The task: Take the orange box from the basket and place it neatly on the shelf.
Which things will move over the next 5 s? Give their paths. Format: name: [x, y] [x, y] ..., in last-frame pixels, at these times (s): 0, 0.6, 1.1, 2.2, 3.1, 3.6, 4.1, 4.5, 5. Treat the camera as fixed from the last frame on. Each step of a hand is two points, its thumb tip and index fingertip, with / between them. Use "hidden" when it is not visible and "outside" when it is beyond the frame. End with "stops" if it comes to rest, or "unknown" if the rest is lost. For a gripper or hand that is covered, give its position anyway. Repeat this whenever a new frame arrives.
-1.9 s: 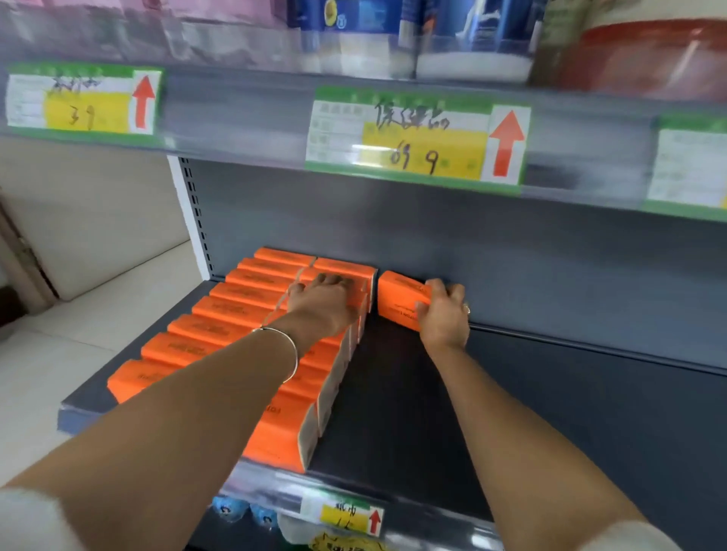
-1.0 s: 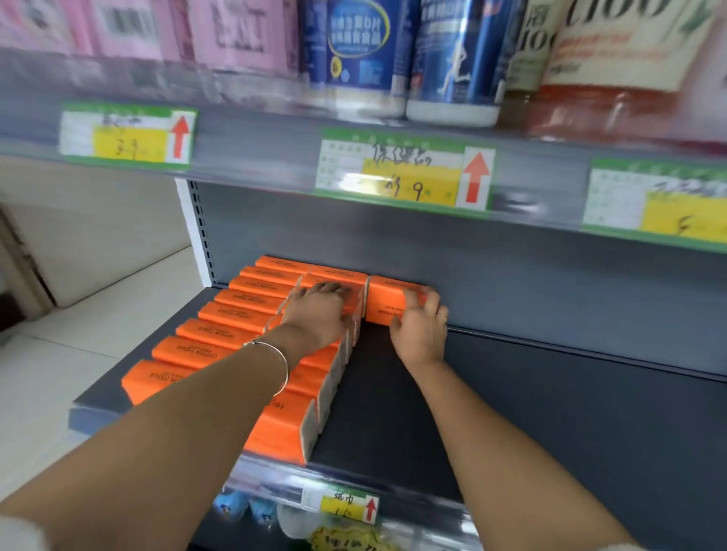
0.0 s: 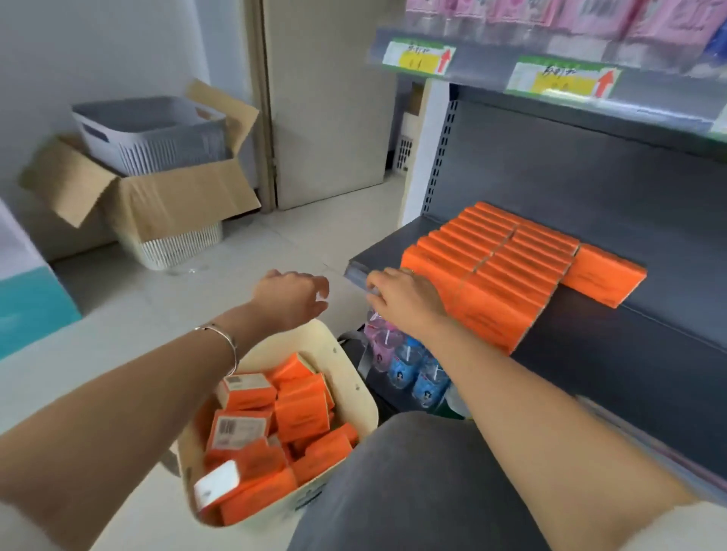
orange tissue pack: [302, 389] [302, 389] [295, 386] [305, 343] [483, 238] [614, 255] [588, 279] [584, 278] [614, 265]
orange tissue pack: [302, 414] [302, 414] [302, 421] [286, 372] [422, 263] [519, 243] [532, 236] [545, 245] [582, 253]
left hand: [327, 295]/[325, 289] [274, 384]/[280, 374] [292, 422]/[290, 403] [267, 363]/[273, 347] [405, 269]/[408, 236] [511, 242]/[518, 209] [529, 235]/[536, 206] [544, 240]/[555, 213] [574, 249]/[602, 213]
right hand: [372, 291]/[373, 287] [319, 380]/[311, 371] [318, 380]/[316, 385] [320, 337]/[320, 327] [506, 253]/[517, 225] [632, 277]/[649, 262] [620, 291]/[621, 272] [606, 288]/[626, 269] [620, 268]/[637, 244]

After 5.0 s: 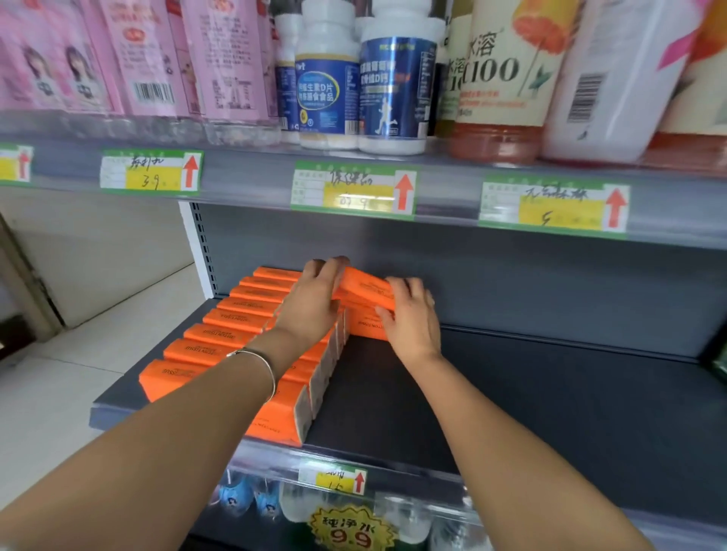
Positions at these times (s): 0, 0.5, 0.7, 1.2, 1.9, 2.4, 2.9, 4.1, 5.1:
orange tissue pack: [365, 291] [374, 327] [372, 327] [374, 322] [383, 314] stops
left hand: [332, 305]/[343, 261] [326, 340]/[328, 309] [330, 335]/[331, 308] [301, 344]/[308, 326] outside outside outside outside outside
right hand: [382, 306]/[388, 278] [394, 334]/[396, 308] [396, 328]/[394, 302] [362, 337]/[365, 309] [85, 477]/[88, 452] outside outside outside outside/[40, 546]

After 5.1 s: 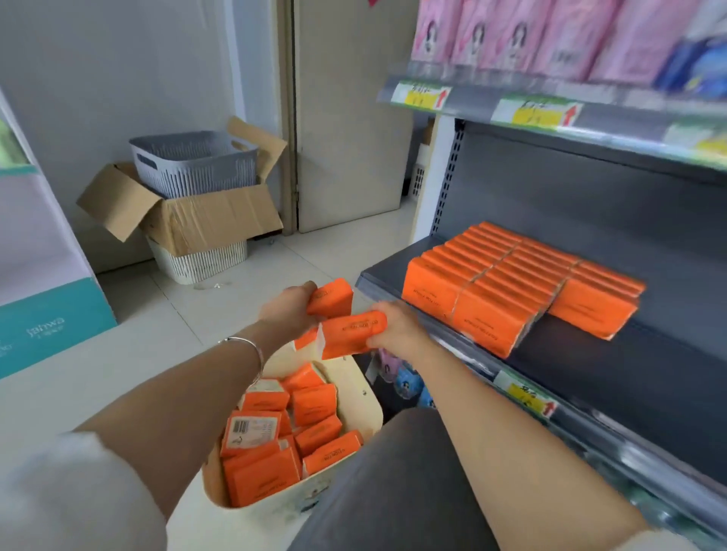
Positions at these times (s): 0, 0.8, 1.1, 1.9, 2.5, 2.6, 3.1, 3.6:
orange tissue pack: [353, 334] [626, 311] [603, 316] [621, 297] stops
orange tissue pack: [325, 307] [542, 262] [553, 262] [585, 274] [574, 326] [572, 323] [606, 328] [606, 328]
left hand: [321, 315]/[313, 296] [521, 275]/[529, 246] [532, 260]/[550, 235] [569, 271]/[597, 243] [543, 320]/[555, 290] [548, 316]/[554, 288] [489, 290]/[496, 279] [306, 332]/[310, 321]
right hand: [366, 349]/[360, 326] [647, 335]/[664, 317] [627, 331]/[637, 311] [595, 286]/[619, 252] [621, 336]/[629, 311] [627, 336]/[632, 304] [558, 305]/[557, 288] [369, 344]/[366, 333]

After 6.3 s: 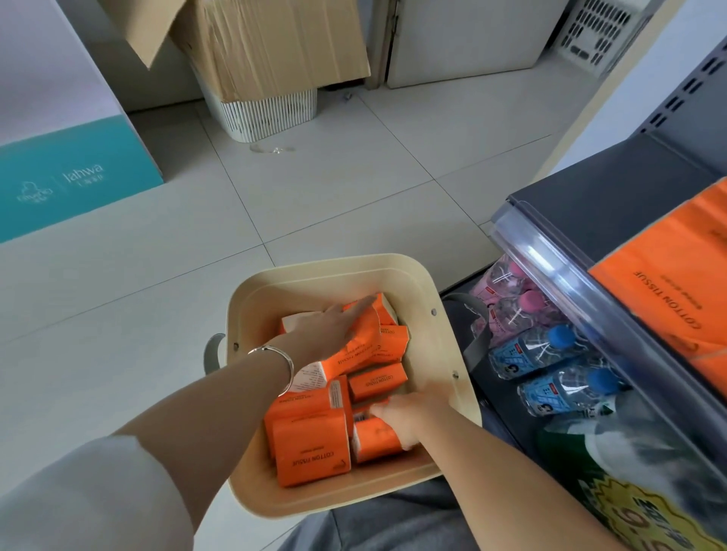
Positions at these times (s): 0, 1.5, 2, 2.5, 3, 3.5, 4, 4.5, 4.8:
orange tissue pack: [381, 434] outside outside outside outside stops
orange tissue pack: [344, 347] outside outside outside outside outside outside outside outside
left hand: [353, 327]/[373, 295] outside outside outside outside outside outside outside outside
right hand: [403, 441]/[377, 417] outside outside outside outside outside outside outside outside

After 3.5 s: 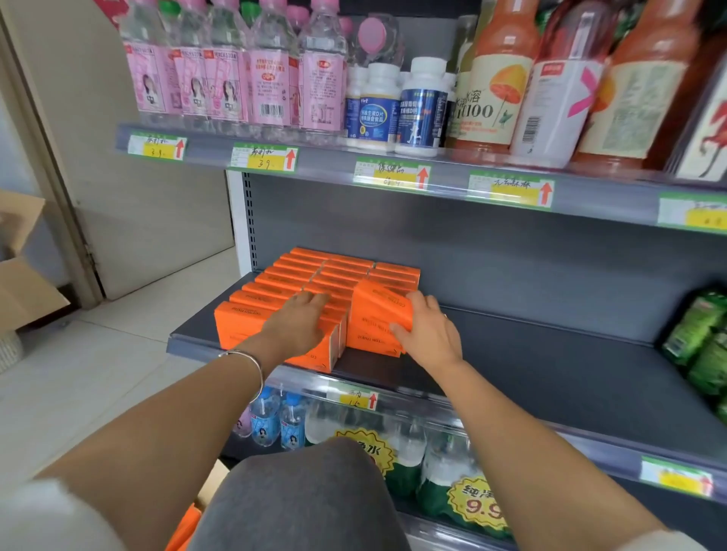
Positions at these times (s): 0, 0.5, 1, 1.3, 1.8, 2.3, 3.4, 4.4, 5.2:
orange tissue pack: [379, 319] [372, 337] [365, 336] [374, 334] stops
orange tissue pack: outside outside outside outside outside outside outside outside [212, 346]
orange tissue pack: hidden hidden hidden hidden outside outside outside [52, 531] [156, 317]
left hand: [318, 329]/[325, 293] [310, 338]/[333, 314] [323, 339]/[334, 316] [278, 335]/[285, 310] [72, 475]/[88, 458] outside [41, 541]/[42, 507] [51, 538]/[73, 468] [152, 336]/[151, 304]
right hand: [392, 323]/[406, 298] [390, 340]/[398, 311] [372, 328]/[382, 310] [305, 330]/[307, 310] [163, 463]/[160, 446] [145, 515]/[146, 507] outside outside [231, 350]/[228, 321]

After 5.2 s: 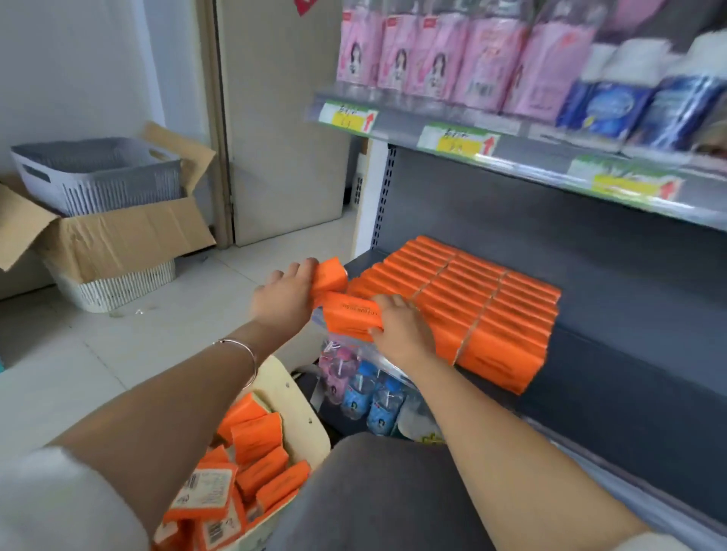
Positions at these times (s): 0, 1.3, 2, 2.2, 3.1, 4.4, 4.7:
orange tissue pack: [353, 317] [510, 375] [521, 375] stops
orange tissue pack: [326, 281] [465, 323] [614, 348] [606, 343] [594, 319] [605, 324] [605, 324]
left hand: [309, 294]/[312, 264] [446, 336]/[446, 305] [528, 352]/[537, 307] [548, 344]/[548, 311] [581, 322]/[578, 304] [351, 307]/[353, 300] [247, 374]/[252, 368]
right hand: [370, 326]/[371, 296] [520, 361]/[528, 322] [615, 372]/[647, 373] [609, 368]/[633, 368] [597, 326]/[633, 320] [397, 315]/[398, 304] [309, 358]/[311, 351]

